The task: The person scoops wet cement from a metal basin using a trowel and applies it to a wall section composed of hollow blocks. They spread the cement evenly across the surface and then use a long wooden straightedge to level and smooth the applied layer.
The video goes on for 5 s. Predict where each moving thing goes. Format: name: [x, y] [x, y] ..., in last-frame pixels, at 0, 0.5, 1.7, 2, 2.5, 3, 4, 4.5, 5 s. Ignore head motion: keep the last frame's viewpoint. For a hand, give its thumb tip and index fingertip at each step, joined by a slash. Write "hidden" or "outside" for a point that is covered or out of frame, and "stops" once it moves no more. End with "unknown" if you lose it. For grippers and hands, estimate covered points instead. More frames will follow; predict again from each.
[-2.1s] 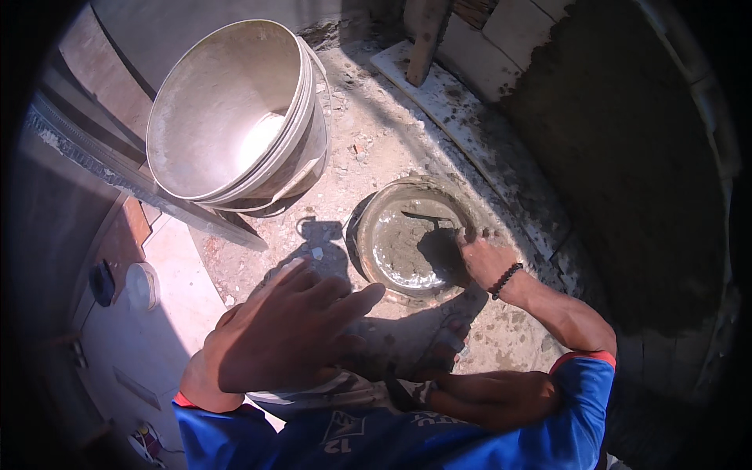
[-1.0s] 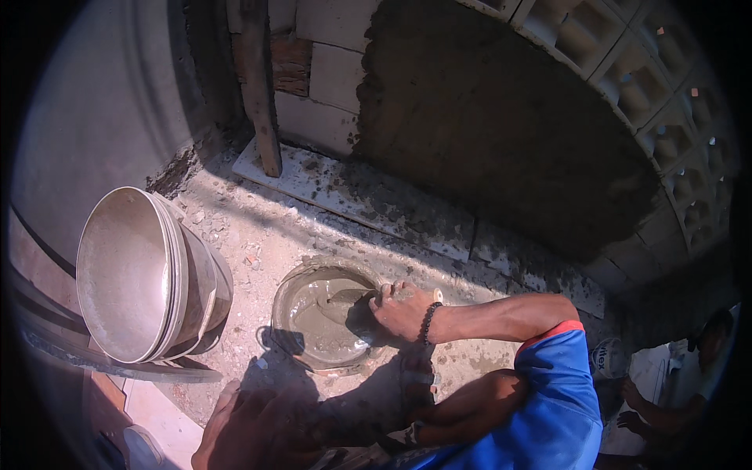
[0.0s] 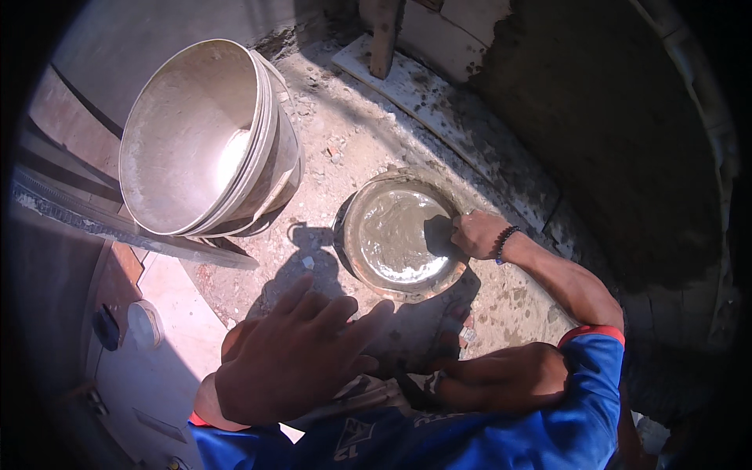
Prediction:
pointed trowel with wooden handle: [442, 234] [439, 238] [612, 238] [671, 193] [593, 191] [660, 176] [628, 178] [607, 206] [603, 198]
left hand: [364, 371]/[381, 312] [380, 360]/[403, 311] [484, 306]/[484, 288] [460, 298]/[470, 262] [457, 343]/[453, 300] [420, 353]/[421, 316] [430, 389]/[438, 334] [436, 385]/[445, 344] [447, 377]/[451, 338]
right hand: [458, 239]/[466, 236] [465, 258]/[469, 249] [641, 261]/[632, 247] [678, 212]/[674, 213] [596, 217]/[601, 211] [660, 206]/[662, 201] [627, 205]/[631, 204] [604, 228]/[602, 233] [598, 214]/[595, 219]

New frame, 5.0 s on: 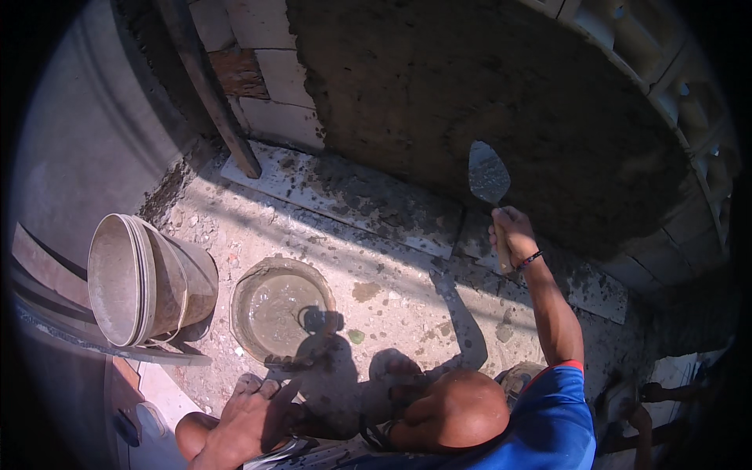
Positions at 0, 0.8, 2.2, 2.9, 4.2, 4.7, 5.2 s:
pointed trowel with wooden handle: [493, 192] [559, 130] [519, 197] [289, 291] [322, 309] [324, 305] [349, 283]
left hand: [301, 432]/[299, 399] [295, 427]/[295, 387] [300, 445]/[291, 391] [300, 439]/[296, 398] [262, 423]/[269, 398] [268, 412]/[274, 384] [280, 403]/[281, 376]
right hand: [492, 212]/[494, 219] [562, 166]/[569, 160] [527, 223]/[533, 213] [318, 298]/[311, 289] [330, 309]/[341, 302] [348, 309]/[360, 301] [378, 294]/[393, 284]

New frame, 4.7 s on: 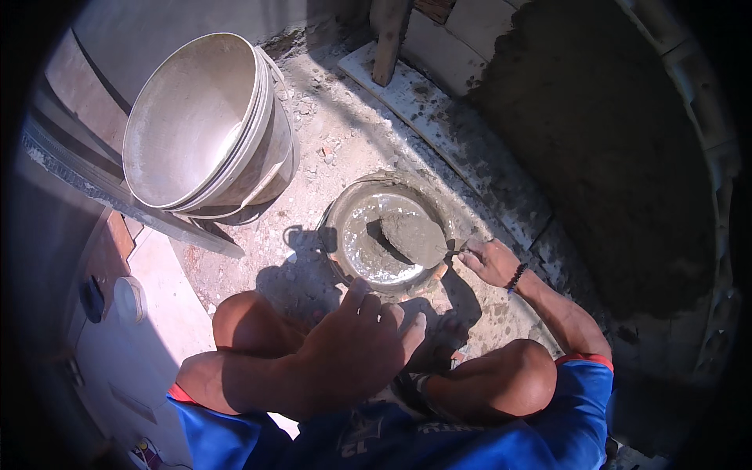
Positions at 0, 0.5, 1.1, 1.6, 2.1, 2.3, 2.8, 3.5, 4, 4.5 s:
pointed trowel with wooden handle: [430, 243] [483, 235] [638, 226] [645, 235] [660, 205] [669, 226] [686, 206] [631, 209] [676, 163] [656, 170]
left hand: [390, 352]/[411, 318] [388, 340]/[406, 309] [453, 317]/[446, 300] [460, 312]/[465, 294] [462, 309]/[463, 296] [465, 314]/[458, 289] [444, 320]/[455, 296] [437, 339]/[456, 305] [442, 329]/[453, 301] [427, 325]/[441, 295]
right hand: [460, 257]/[466, 254] [511, 258]/[513, 253] [661, 252]/[652, 241] [653, 262]/[648, 260] [650, 231]/[655, 231] [653, 248]/[658, 248] [677, 229]/[679, 231] [628, 236]/[634, 232] [672, 193]/[677, 195] [643, 182]/[637, 185]

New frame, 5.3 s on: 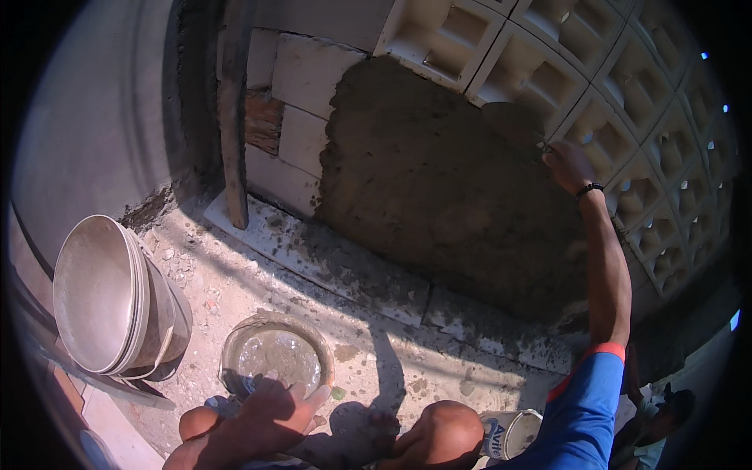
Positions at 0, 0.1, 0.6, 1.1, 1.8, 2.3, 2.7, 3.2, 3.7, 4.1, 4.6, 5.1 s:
pointed trowel with wooden handle: [525, 132] [530, 134] [478, 141] [551, 206] [482, 283] [503, 216] [366, 314] [285, 337] [314, 357] [306, 335] [314, 362] [306, 370]
left hand: [313, 424]/[317, 395] [312, 423]/[320, 391] [309, 420]/[317, 391] [312, 414]/[320, 386] [313, 437]/[313, 411] [318, 429]/[318, 402] [329, 432]/[331, 403] [337, 469]/[345, 445] [330, 469]/[337, 443] [339, 466]/[345, 439] [335, 457]/[344, 429] [347, 469]/[354, 443]
right hand: [545, 154]/[549, 151] [552, 159]/[556, 157] [494, 172]/[502, 172] [549, 230]/[545, 231] [488, 303]/[491, 296] [508, 239]/[513, 232] [403, 329]/[405, 319] [312, 349]/[305, 337] [328, 359]/[338, 350] [339, 354]/[336, 342] [331, 357]/[341, 352] [323, 370]/[333, 364]

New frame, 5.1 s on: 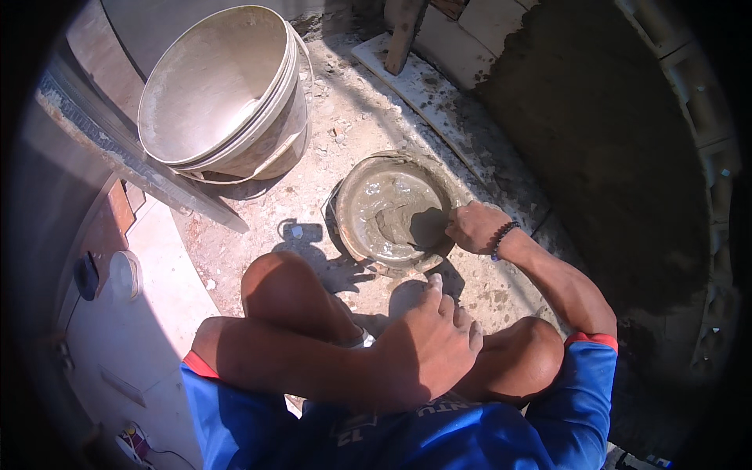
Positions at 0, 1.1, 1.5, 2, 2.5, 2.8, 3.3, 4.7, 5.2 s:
pointed trowel with wooden handle: [428, 227] [513, 244] [573, 296] [605, 233] [455, 193] [426, 204] [436, 213] [562, 245] [637, 223]
left hand: [452, 348]/[470, 320] [422, 332]/[444, 305] [414, 330]/[425, 328] [432, 352]/[451, 313] [430, 375]/[447, 335] [412, 393]/[434, 354] [432, 395]/[448, 360] [419, 368]/[439, 333] [424, 349]/[456, 319]
right hand: [447, 233]/[457, 232] [514, 273]/[520, 266] [575, 315]/[577, 301] [604, 261]/[602, 254] [468, 206]/[464, 203] [439, 207]/[435, 202] [451, 212]/[448, 210] [557, 271]/[565, 255] [628, 238]/[630, 232]

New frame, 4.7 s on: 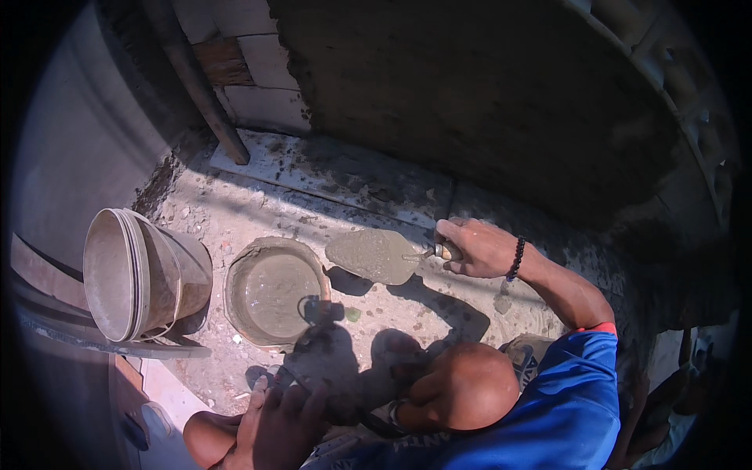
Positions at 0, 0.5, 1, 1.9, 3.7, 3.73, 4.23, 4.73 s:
pointed trowel with wooden handle: [395, 256] [520, 140] [442, 239] [252, 286] [274, 277] [271, 279] [371, 178] [273, 95]
long wooden straightedge: [194, 80] [194, 80] [194, 80] [194, 80] [148, 52] [151, 52] [179, 21] outside
left hand: [318, 427]/[320, 394] [317, 410]/[332, 376] [250, 416]/[241, 377] [221, 275]/[220, 243] unknown
right hand: [448, 265]/[448, 242] [538, 158]/[540, 148] [479, 252]/[479, 238] [348, 261]/[355, 250] [332, 283]/[323, 274] [336, 284]/[327, 274] [394, 261]/[403, 226] [259, 164]/[286, 110]

